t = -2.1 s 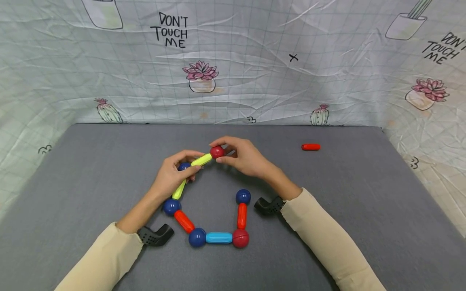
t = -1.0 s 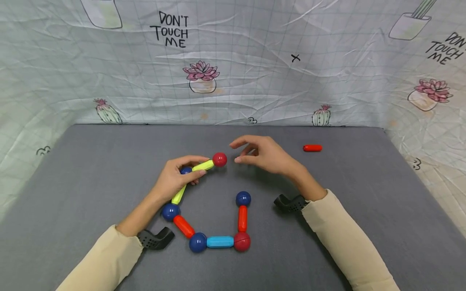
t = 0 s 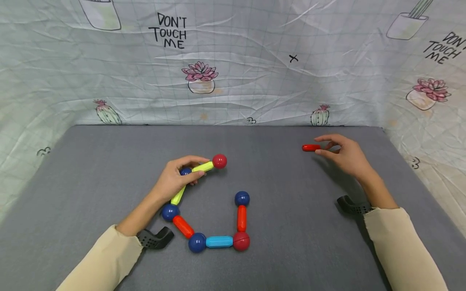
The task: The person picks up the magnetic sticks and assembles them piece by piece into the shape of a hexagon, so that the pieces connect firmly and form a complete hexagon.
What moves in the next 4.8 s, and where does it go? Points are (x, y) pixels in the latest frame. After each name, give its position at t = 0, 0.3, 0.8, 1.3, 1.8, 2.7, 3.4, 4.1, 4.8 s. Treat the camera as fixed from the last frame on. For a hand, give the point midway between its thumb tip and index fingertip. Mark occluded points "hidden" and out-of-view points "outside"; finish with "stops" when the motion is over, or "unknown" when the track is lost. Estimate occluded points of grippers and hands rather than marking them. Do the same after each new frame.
red magnetic stick: (312, 148) (312, 148) (311, 149) (310, 150) (301, 149) (259, 164) (237, 169) (231, 177) (230, 181)
right hand: (315, 146) (316, 149) (311, 149) (310, 147) (300, 149) (258, 164) (237, 172) (229, 178) (234, 184)

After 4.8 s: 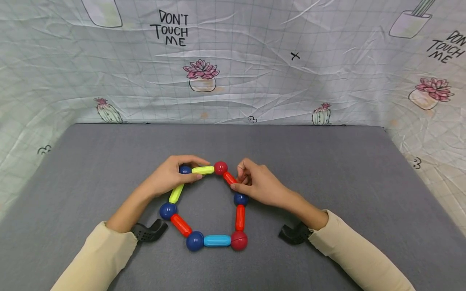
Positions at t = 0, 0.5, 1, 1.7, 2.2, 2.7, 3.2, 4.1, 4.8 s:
multicolored magnetic stick and ball assembly: (206, 205) (207, 205) (219, 199) (235, 193) stops
red magnetic stick: (231, 179) (231, 182) (241, 179) (255, 172) (261, 174) stops
left hand: (204, 171) (202, 174) (205, 165) (210, 172) (208, 181) stops
right hand: (234, 183) (235, 185) (245, 181) (255, 175) (260, 176) stops

